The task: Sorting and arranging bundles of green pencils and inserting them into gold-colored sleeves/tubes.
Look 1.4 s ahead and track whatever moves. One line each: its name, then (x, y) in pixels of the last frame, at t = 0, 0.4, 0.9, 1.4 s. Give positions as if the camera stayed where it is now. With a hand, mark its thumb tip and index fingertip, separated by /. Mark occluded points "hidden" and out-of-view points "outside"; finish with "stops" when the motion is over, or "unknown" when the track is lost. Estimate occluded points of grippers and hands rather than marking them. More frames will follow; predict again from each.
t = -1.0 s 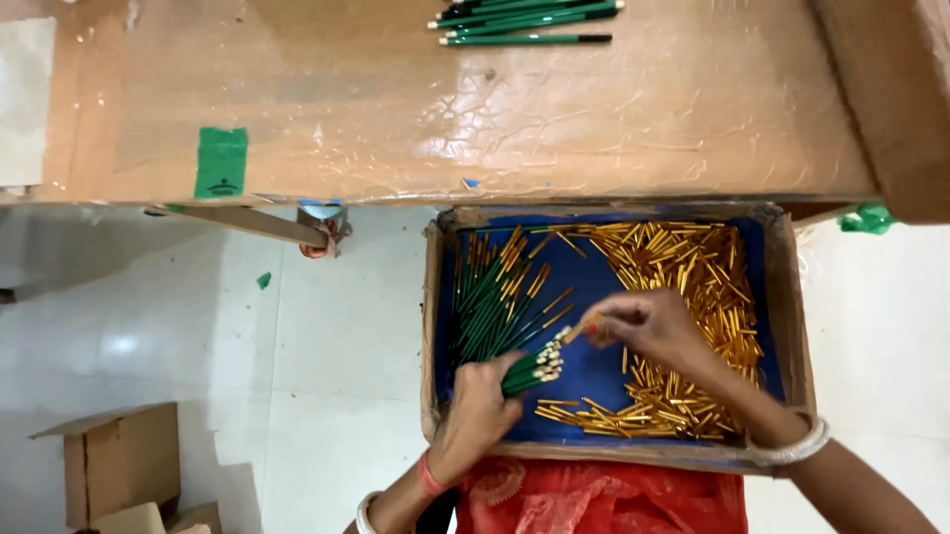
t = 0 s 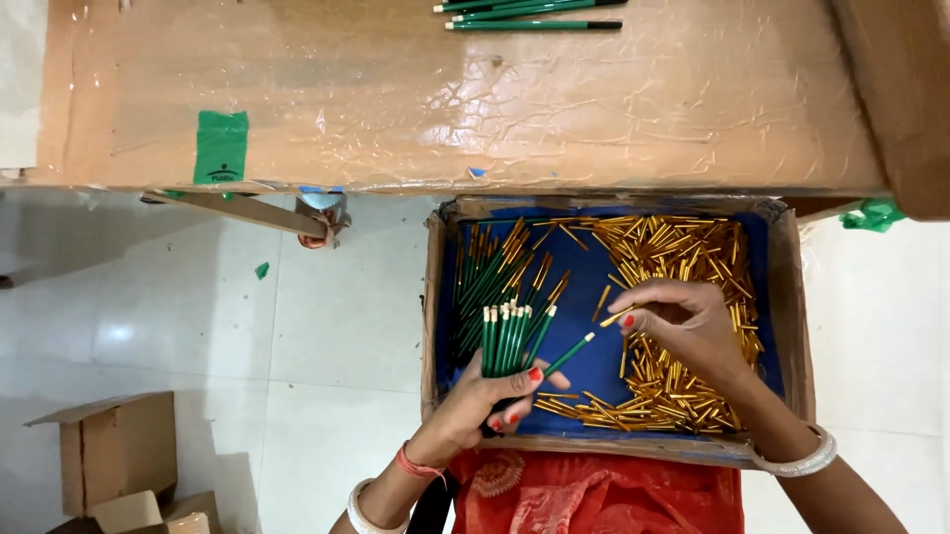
left hand: (539, 368)/(547, 376) (541, 370)/(552, 379) (483, 349)/(491, 316) (542, 377)/(555, 364)
right hand: (624, 319)/(616, 307) (609, 323)/(602, 318) (582, 301)/(564, 287) (613, 311)/(598, 288)

